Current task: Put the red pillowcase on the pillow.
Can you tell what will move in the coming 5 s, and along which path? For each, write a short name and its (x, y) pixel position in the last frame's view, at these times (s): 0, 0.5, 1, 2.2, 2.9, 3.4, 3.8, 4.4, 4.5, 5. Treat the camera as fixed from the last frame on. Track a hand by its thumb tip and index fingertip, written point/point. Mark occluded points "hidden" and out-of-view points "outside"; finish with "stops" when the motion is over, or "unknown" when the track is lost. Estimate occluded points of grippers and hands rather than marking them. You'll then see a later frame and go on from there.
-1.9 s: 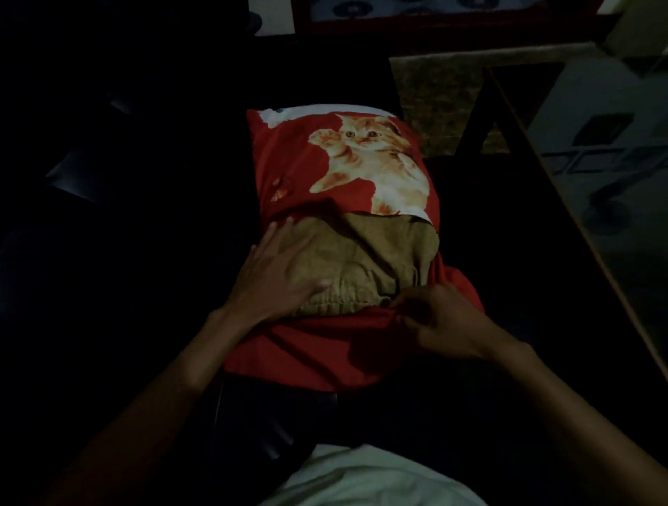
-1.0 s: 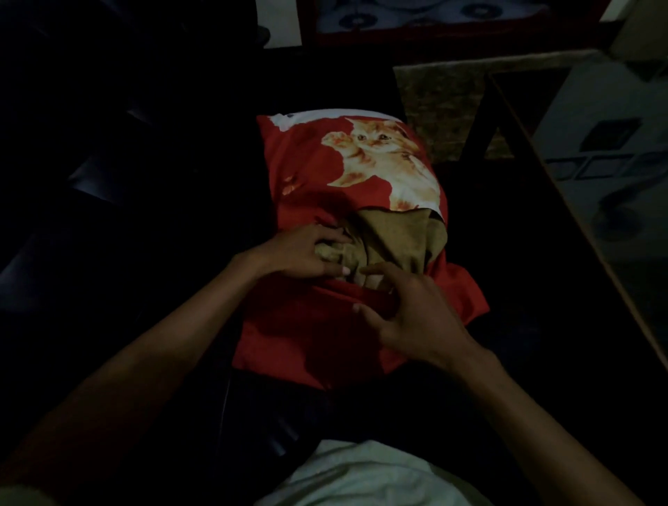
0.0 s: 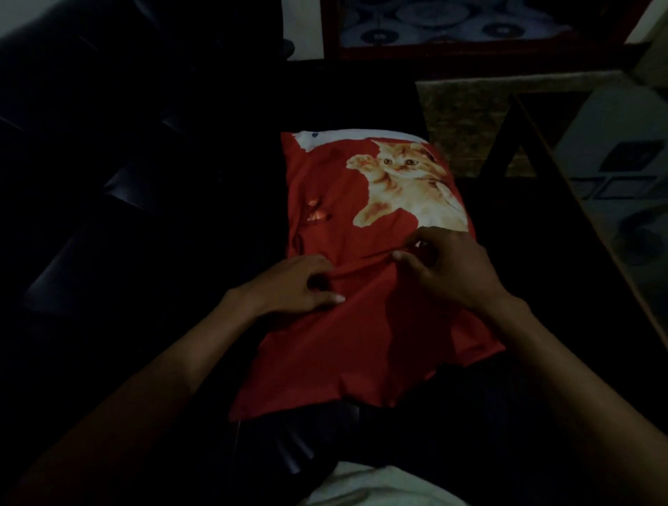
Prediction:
red pillowcase with cat print: (365, 269) (367, 277) (371, 263) (378, 246) (377, 235) (379, 239) (384, 249) (388, 250) (386, 251) (390, 255)
left hand: (345, 301)/(348, 283) (320, 276)/(318, 288) (305, 230)/(306, 240) (324, 206)/(333, 179) (381, 187)/(379, 190) (461, 320)/(445, 291) (440, 298)/(438, 303) (467, 339)/(464, 313) (473, 347)/(448, 306) (470, 331)/(483, 319)
right hand: (395, 252)/(403, 246) (414, 288)/(436, 289) (462, 234)/(480, 245) (447, 233)/(457, 250) (449, 267)/(446, 281) (464, 309)/(451, 289) (489, 309)/(467, 296) (487, 330)/(472, 301) (497, 315)/(476, 298) (475, 323)/(467, 301)

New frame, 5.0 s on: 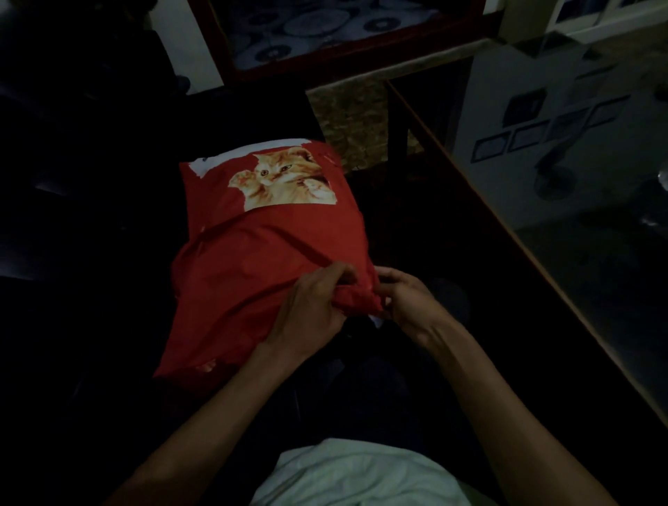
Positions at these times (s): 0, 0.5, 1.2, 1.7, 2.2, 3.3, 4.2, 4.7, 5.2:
left hand: (350, 299)/(357, 285) (346, 308)/(353, 304) (340, 199)/(332, 203) (331, 191)/(322, 183) (302, 178)/(295, 180) (188, 252)/(171, 245) (196, 336)/(196, 339) (211, 348)/(207, 356) (190, 343)/(190, 372)
right hand: (369, 291)/(361, 273) (358, 292)/(361, 278) (361, 293)/(372, 288) (358, 292)/(366, 283) (340, 289)/(360, 285) (239, 225)/(249, 205) (224, 219)/(237, 220) (160, 263)/(179, 253) (186, 230)/(197, 226)

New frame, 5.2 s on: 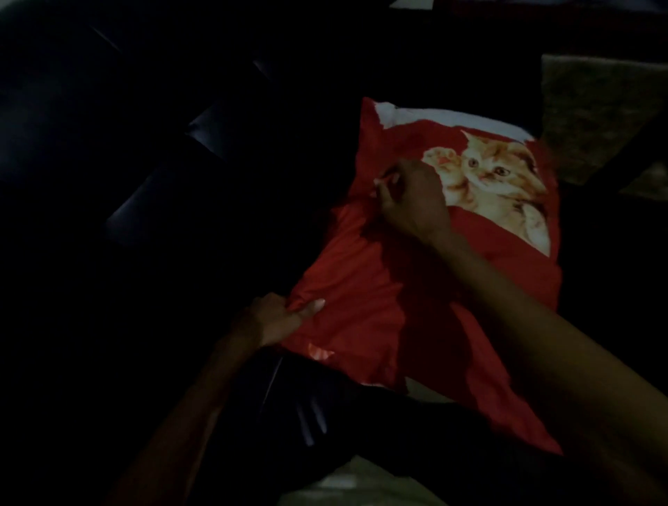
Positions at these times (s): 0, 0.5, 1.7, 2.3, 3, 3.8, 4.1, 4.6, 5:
red pillowcase with cat print: (436, 261) (432, 274) (416, 268) (430, 151) (439, 253) (422, 259) (419, 258) (415, 255) (421, 249)
left hand: (326, 300)/(302, 317) (306, 275)/(310, 262) (337, 246)/(322, 240) (441, 225)/(439, 225) (356, 230)/(339, 226) (341, 239)/(339, 223) (346, 239)/(342, 240) (342, 204)/(344, 212) (362, 241)/(357, 235)
right hand: (378, 183)/(386, 182) (385, 362)/(421, 310) (393, 260)/(446, 223) (497, 201)/(469, 197) (482, 233)/(490, 226) (439, 262)/(455, 246) (445, 259)/(449, 258) (456, 247)/(457, 248) (458, 206)/(466, 210)

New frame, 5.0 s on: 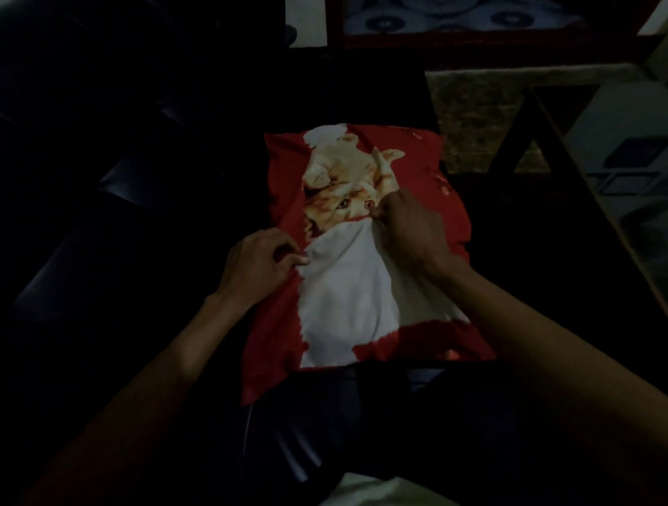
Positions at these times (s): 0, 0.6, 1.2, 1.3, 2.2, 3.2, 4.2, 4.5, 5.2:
red pillowcase with cat print: (361, 252) (356, 246) (361, 252) (362, 254) (366, 247) (360, 249) (355, 217) (355, 211) (356, 207)
left hand: (305, 257)/(300, 253) (283, 214)/(284, 216) (292, 226)/(306, 214) (317, 225)/(324, 217) (334, 208)/(330, 208) (287, 172)/(291, 174) (316, 135)/(316, 131) (319, 118)/(317, 122) (321, 105)/(324, 108)
right hand: (382, 207)/(391, 209) (387, 207)/(391, 207) (425, 245)/(416, 228) (413, 256)/(413, 236) (433, 196)/(427, 192) (393, 172)/(394, 170) (378, 150)/(382, 154) (383, 118)/(387, 128) (389, 109)/(392, 115)

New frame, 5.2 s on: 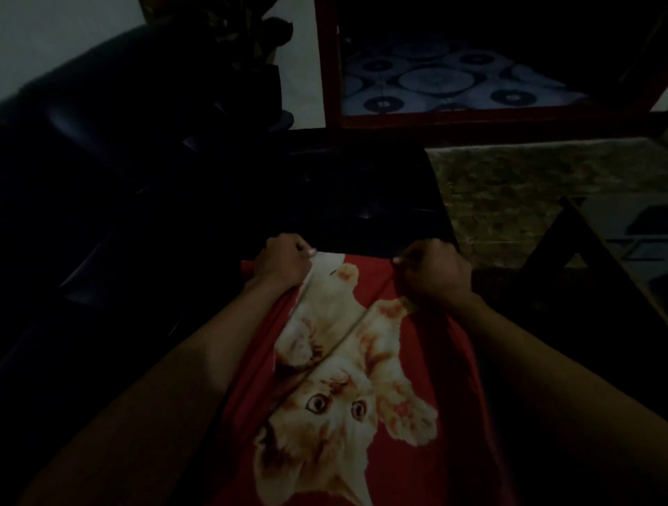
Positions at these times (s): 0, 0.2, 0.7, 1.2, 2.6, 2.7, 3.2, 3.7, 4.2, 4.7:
red pillowcase with cat print: (357, 402) (355, 405) (354, 399) (357, 406) outside outside outside outside outside outside
left hand: (307, 246)/(311, 250) (300, 268)/(299, 269) (292, 269)/(298, 278) (330, 279)/(317, 265) outside/(459, 435) outside/(461, 434) outside/(469, 442) outside outside outside
right hand: (399, 255)/(402, 260) (411, 267)/(418, 272) (441, 255)/(443, 259) (460, 267)/(465, 273) outside outside outside outside outside outside

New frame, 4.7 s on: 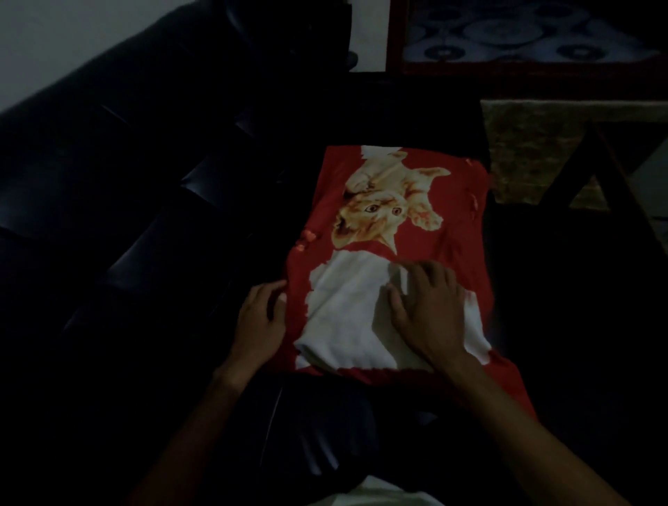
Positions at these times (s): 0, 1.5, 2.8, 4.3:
red pillowcase with cat print: (397, 263) (382, 271) (394, 261) (384, 265)
left hand: (283, 298)/(284, 287) (426, 342)/(416, 293) (411, 377)/(423, 354) (368, 352)/(365, 353)
right hand: (395, 285)/(402, 266) (449, 320)/(457, 305) (436, 345)/(427, 347) (406, 366)/(407, 354)

